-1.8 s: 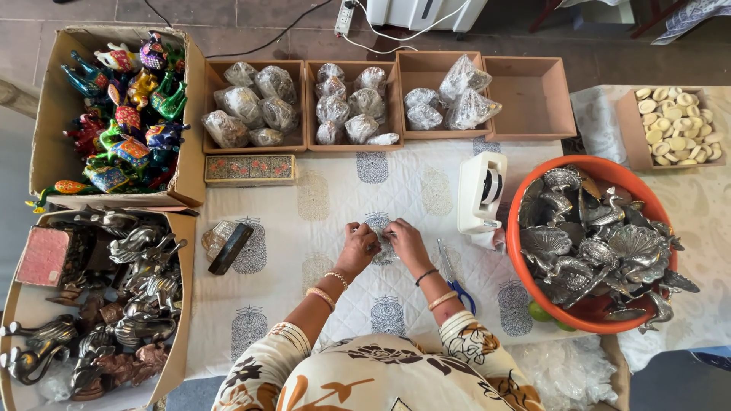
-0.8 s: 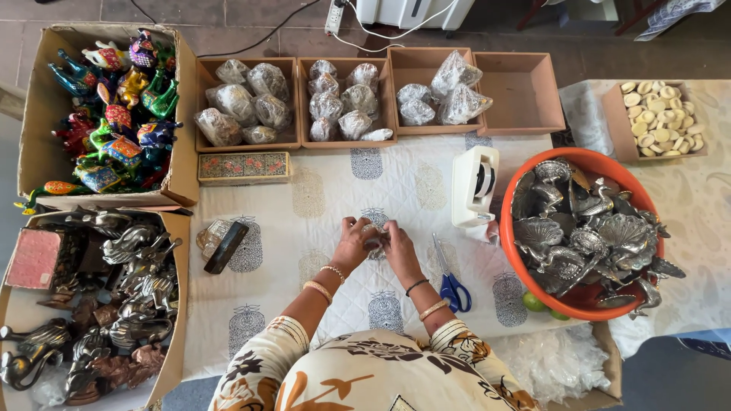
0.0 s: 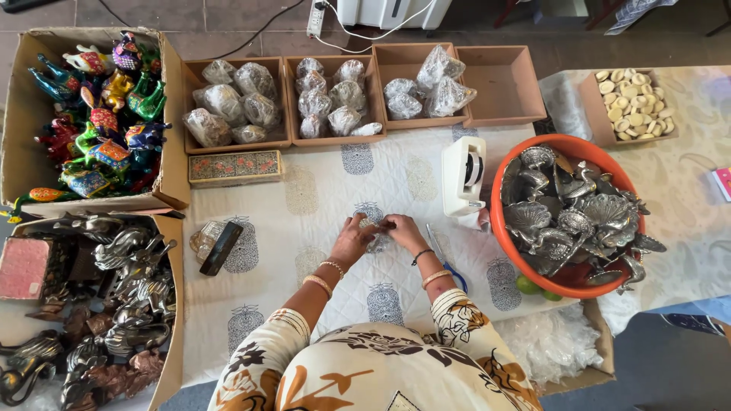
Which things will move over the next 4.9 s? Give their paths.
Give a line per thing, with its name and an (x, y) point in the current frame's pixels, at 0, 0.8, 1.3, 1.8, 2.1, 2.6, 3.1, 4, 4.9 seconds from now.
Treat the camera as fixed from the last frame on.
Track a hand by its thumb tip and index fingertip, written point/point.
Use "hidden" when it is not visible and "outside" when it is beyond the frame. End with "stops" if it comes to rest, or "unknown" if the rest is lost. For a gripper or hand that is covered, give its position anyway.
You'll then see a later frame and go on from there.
right hand: (382, 228)/(381, 224) (388, 239)/(389, 228) (398, 233)/(395, 225) (385, 243)/(382, 234) (386, 244)/(384, 241) (376, 231)/(382, 221) (385, 222)/(383, 221) (383, 233)/(385, 226) (391, 223)/(390, 221)

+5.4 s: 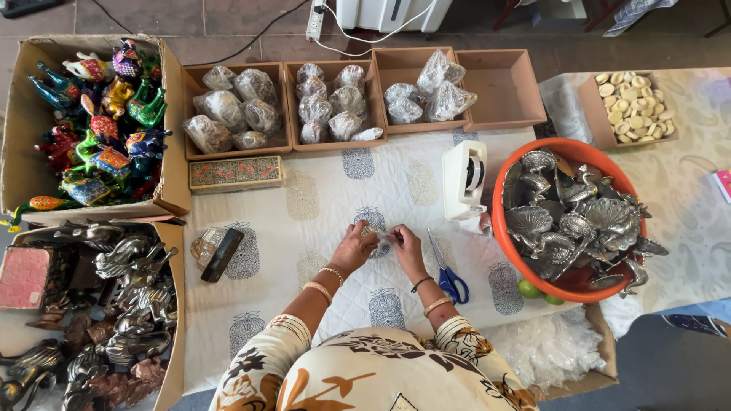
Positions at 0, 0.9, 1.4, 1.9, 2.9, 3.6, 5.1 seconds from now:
right hand: (388, 235)/(390, 234) (391, 236)/(390, 228) (385, 242)/(384, 233) (377, 243)/(384, 232) (375, 240)/(382, 233) (380, 237)/(380, 232) (473, 203)/(475, 206)

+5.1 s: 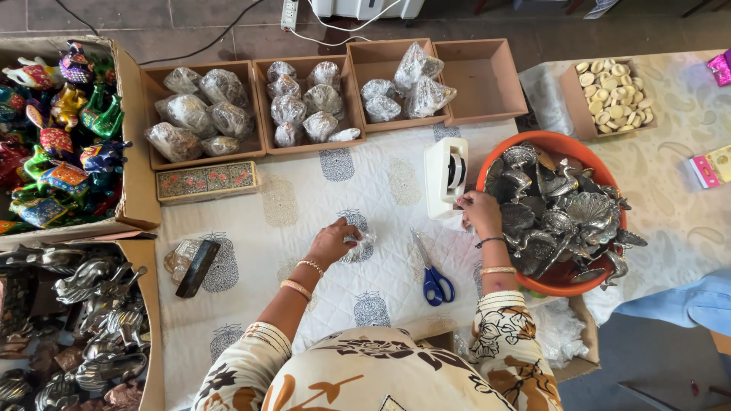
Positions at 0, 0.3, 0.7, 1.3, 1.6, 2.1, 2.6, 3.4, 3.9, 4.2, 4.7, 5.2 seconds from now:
left hand: (357, 246)/(359, 238) (357, 245)/(359, 238) (357, 245)/(359, 238) (356, 245)/(358, 239) (356, 247)/(357, 240) (357, 246)/(358, 238) (356, 248)/(357, 237) (353, 238)/(351, 224) (353, 240)/(352, 229) (351, 239)/(351, 227) (359, 247)/(350, 236) (357, 250)/(346, 241)
right hand: (458, 200)/(459, 202) (461, 201)/(463, 202) (464, 212)/(466, 212) (453, 215)/(456, 217) (445, 223)/(446, 223) (369, 247)/(370, 246) (360, 242)/(361, 238) (357, 243)/(374, 230) (358, 248)/(368, 235) (359, 247)/(368, 235) (363, 237)/(365, 236) (361, 241)/(362, 232)

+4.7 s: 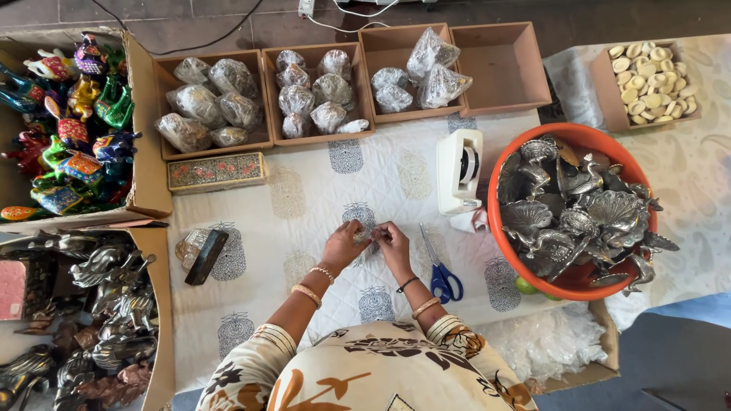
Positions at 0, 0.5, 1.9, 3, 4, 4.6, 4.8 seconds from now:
small metal figurine in clear plastic wrap: (367, 239) (362, 242) (361, 246) (361, 247) (358, 261) stops
right hand: (373, 231)/(376, 230) (372, 234)/(372, 225) (371, 238)/(370, 226) (371, 238)/(372, 224) (477, 200)/(482, 201) (477, 217)/(484, 210) (474, 218)/(480, 216)

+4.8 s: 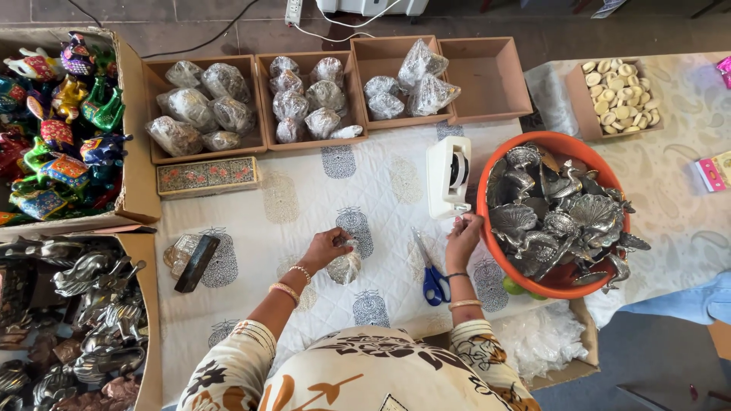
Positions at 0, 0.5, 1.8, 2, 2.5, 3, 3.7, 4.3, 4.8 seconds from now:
small metal figurine in clear plastic wrap: (344, 265) (344, 267) (342, 265) (342, 265) (343, 264) (344, 264) (342, 261) (349, 232) (357, 222)
left hand: (352, 250)/(348, 240) (353, 251)/(348, 243) (350, 252)/(343, 242) (350, 252)/(342, 241) (350, 251)/(339, 239) (349, 250)/(341, 243) (341, 244)/(340, 240) (346, 245)/(347, 236) (356, 241)/(355, 223)
right hand: (457, 219)/(463, 217) (456, 216)/(456, 218) (350, 238)/(350, 240) (350, 240)/(350, 239) (352, 243)/(349, 238) (351, 247)/(349, 241) (351, 245)/(351, 241) (359, 244)/(356, 251) (371, 223)/(366, 215)

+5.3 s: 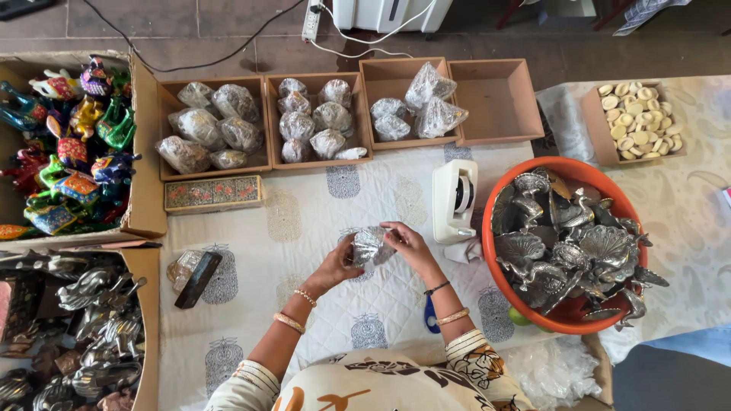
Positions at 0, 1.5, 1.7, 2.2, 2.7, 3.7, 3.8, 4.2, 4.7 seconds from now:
small metal figurine in clear plastic wrap: (370, 247) (388, 67) (385, 78) (386, 84) (384, 80) (384, 85) (385, 85) (390, 83) (390, 83)
left hand: (363, 272)/(358, 234) (329, 255)/(329, 233) (328, 254)/(328, 232) (328, 254)/(328, 233) (328, 253)/(328, 232) (327, 253)/(328, 232) (327, 253)/(328, 232) (328, 251)/(329, 230) (336, 248)/(336, 227)
right hand: (385, 237)/(381, 227) (398, 64)/(398, 54) (394, 73)/(394, 68) (391, 82)/(392, 73) (394, 78)/(392, 75) (397, 78)/(390, 69) (398, 78)/(390, 70) (402, 79)/(394, 70) (459, 241)/(453, 227)

